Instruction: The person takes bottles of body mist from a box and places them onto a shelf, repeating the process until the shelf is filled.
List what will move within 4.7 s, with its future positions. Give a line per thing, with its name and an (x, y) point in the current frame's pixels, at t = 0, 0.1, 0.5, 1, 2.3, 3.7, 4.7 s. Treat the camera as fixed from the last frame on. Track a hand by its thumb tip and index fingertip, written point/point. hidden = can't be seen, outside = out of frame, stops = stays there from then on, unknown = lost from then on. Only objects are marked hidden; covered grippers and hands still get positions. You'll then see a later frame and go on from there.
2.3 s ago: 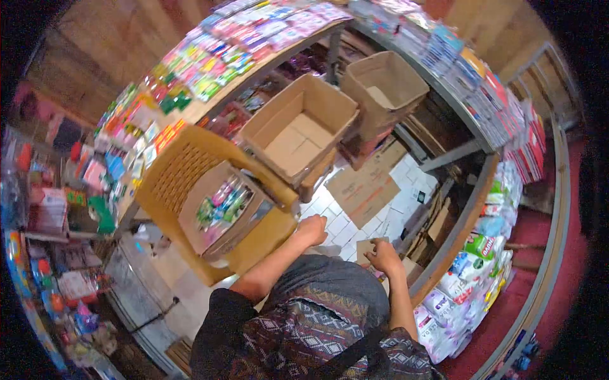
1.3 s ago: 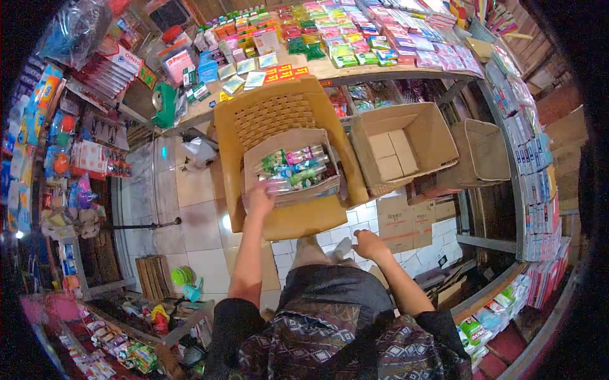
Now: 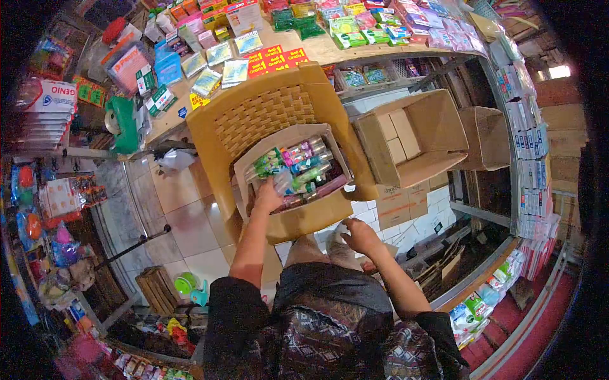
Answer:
pink body mist bottle: hidden hidden hidden hidden (362, 207) (528, 308) (536, 329)
pink body mist bottle: (280, 184) (282, 179) (345, 193) (371, 208) (402, 216) (513, 327) (519, 338)
pink body mist bottle: (285, 181) (287, 177) (356, 192) (383, 218) (412, 227) (507, 332) (517, 337)
left hand: (281, 195)/(271, 180) (288, 191)/(277, 175) (354, 209)/(353, 185) (332, 183)/(325, 173) (349, 210)/(350, 218) (547, 271)/(543, 282) (541, 319)/(536, 326)
right hand: (344, 236)/(345, 224) (338, 231)/(339, 217) (339, 227)/(334, 206) (361, 228)/(362, 213) (392, 232)/(389, 212) (513, 327)/(516, 319) (523, 332)/(521, 335)

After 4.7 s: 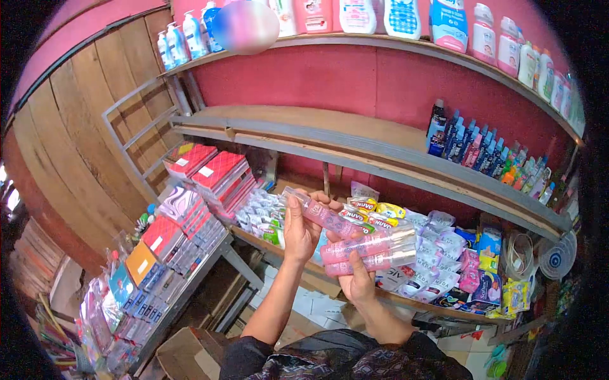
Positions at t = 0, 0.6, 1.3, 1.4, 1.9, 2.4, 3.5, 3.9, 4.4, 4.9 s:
pink body mist bottle: (322, 214) (363, 165) (402, 106) (406, 113) (415, 129) (419, 130) stops
pink body mist bottle: (366, 244) (386, 219) (406, 266) (408, 267) (405, 267) (414, 259) (416, 209) (410, 205) (389, 170) (394, 98)
pink body mist bottle: (371, 260) (385, 234) (401, 275) (404, 279) (403, 279) (410, 274) (425, 224) (423, 217) (434, 226) (429, 233)
left hand: (289, 199)/(310, 195) (364, 167)/(369, 158) (404, 107)/(406, 103) (407, 115)/(410, 111) (414, 131)/(416, 127) (420, 133)/(422, 128) (396, 221)/(400, 205) (392, 221)/(397, 203) (386, 189)/(388, 173) (393, 112)/(395, 105)
right hand: (353, 253)/(353, 233) (364, 222)/(373, 205) (390, 257)/(404, 249) (390, 261)/(405, 253) (389, 263)/(401, 253) (391, 258)/(401, 249) (402, 215)/(411, 206) (399, 212)/(410, 206) (408, 218)/(423, 208) (427, 235)/(429, 227)

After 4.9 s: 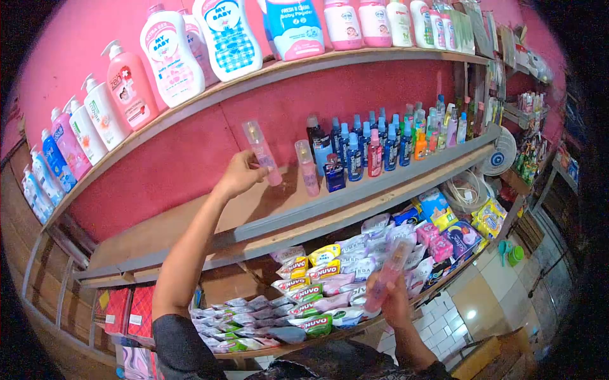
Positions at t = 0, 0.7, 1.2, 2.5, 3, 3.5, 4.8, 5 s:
pink body mist bottle: (263, 154) (291, 155) (297, 150) stops
pink body mist bottle: (388, 274) (397, 271) (396, 270) (395, 276) (391, 268) (383, 279) (279, 139) (287, 142)
left hand: (270, 170)/(268, 160) (296, 169)/(292, 161) (305, 170)/(301, 162) (307, 168)/(299, 163) (307, 227)/(300, 207) (367, 252)/(370, 241) (276, 134)/(272, 130) (287, 132)/(282, 131)
right hand: (389, 281)/(383, 265) (396, 283)/(390, 273) (396, 281)/(390, 270) (394, 286)/(388, 275) (394, 273)/(380, 268) (387, 272)/(357, 285) (382, 252)/(377, 248) (377, 223)/(376, 217)

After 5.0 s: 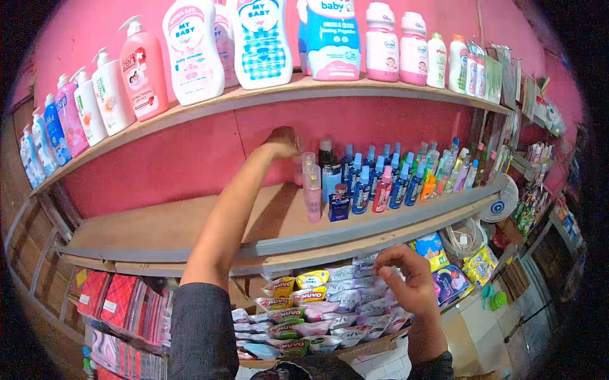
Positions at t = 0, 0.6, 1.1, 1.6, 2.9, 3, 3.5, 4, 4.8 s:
pink body mist bottle: (298, 163) (300, 170) (300, 169) (298, 167) (331, 164) (331, 164) hidden hidden hidden
left hand: (298, 151)/(293, 149) (300, 156)/(299, 150) (302, 154)/(297, 151) (293, 181)/(283, 175) (300, 233)/(291, 223) (289, 298)/(289, 294) (308, 377)/outside outside outside
right hand: (380, 272)/(380, 265) (373, 266)/(377, 259) (368, 271)/(372, 262) (367, 273)/(369, 266) (388, 341)/(387, 338) (381, 354)/(381, 351) (342, 379)/(340, 368) (361, 369)/(351, 360) outside

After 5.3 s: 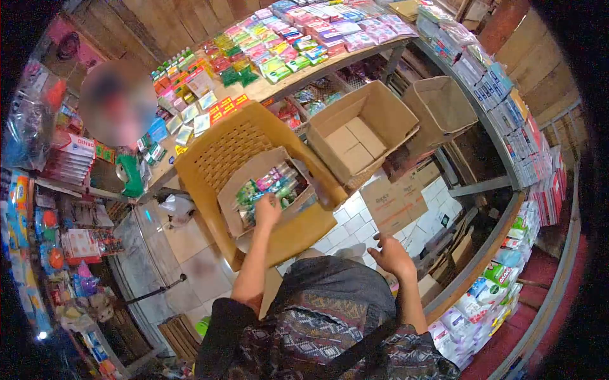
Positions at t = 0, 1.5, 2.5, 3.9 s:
green body mist bottle: hidden (298, 197) (315, 210) (307, 213)
left hand: (277, 200)/(273, 196) (291, 214)/(289, 200) (240, 198)/(244, 202) (250, 180)/(255, 183)
right hand: (371, 251)/(377, 239) (293, 197)/(297, 192) (313, 207)/(316, 202) (291, 217)/(296, 211)

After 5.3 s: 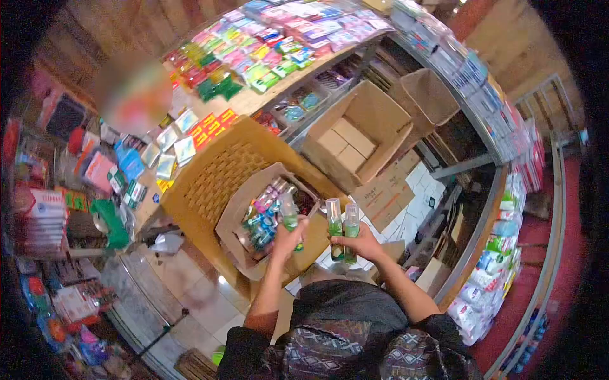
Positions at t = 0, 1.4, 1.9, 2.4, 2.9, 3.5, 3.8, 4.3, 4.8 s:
green body mist bottle: (351, 232) (494, 250) (517, 239) hidden hidden (558, 288) (557, 289) (556, 290) (568, 268)
green body mist bottle: (335, 229) (487, 245) (507, 219) (520, 210) (527, 202) (530, 212) (526, 213) (527, 213) (544, 219)
green body mist bottle: (290, 219) (491, 233) (512, 209) (523, 200) (531, 193) (534, 204) (530, 205) (531, 206) (548, 212)
left hand: (306, 223)/(304, 225) (492, 243)/(483, 246) (513, 216)/(506, 217) (523, 206)/(519, 211) (531, 200)/(528, 201) (532, 209)/(530, 210) (529, 210)/(526, 211) (530, 210)/(528, 212) (546, 219)/(545, 220)
right hand: (334, 241)/(336, 233) (504, 250)/(502, 249) (524, 244)/(524, 246) unknown

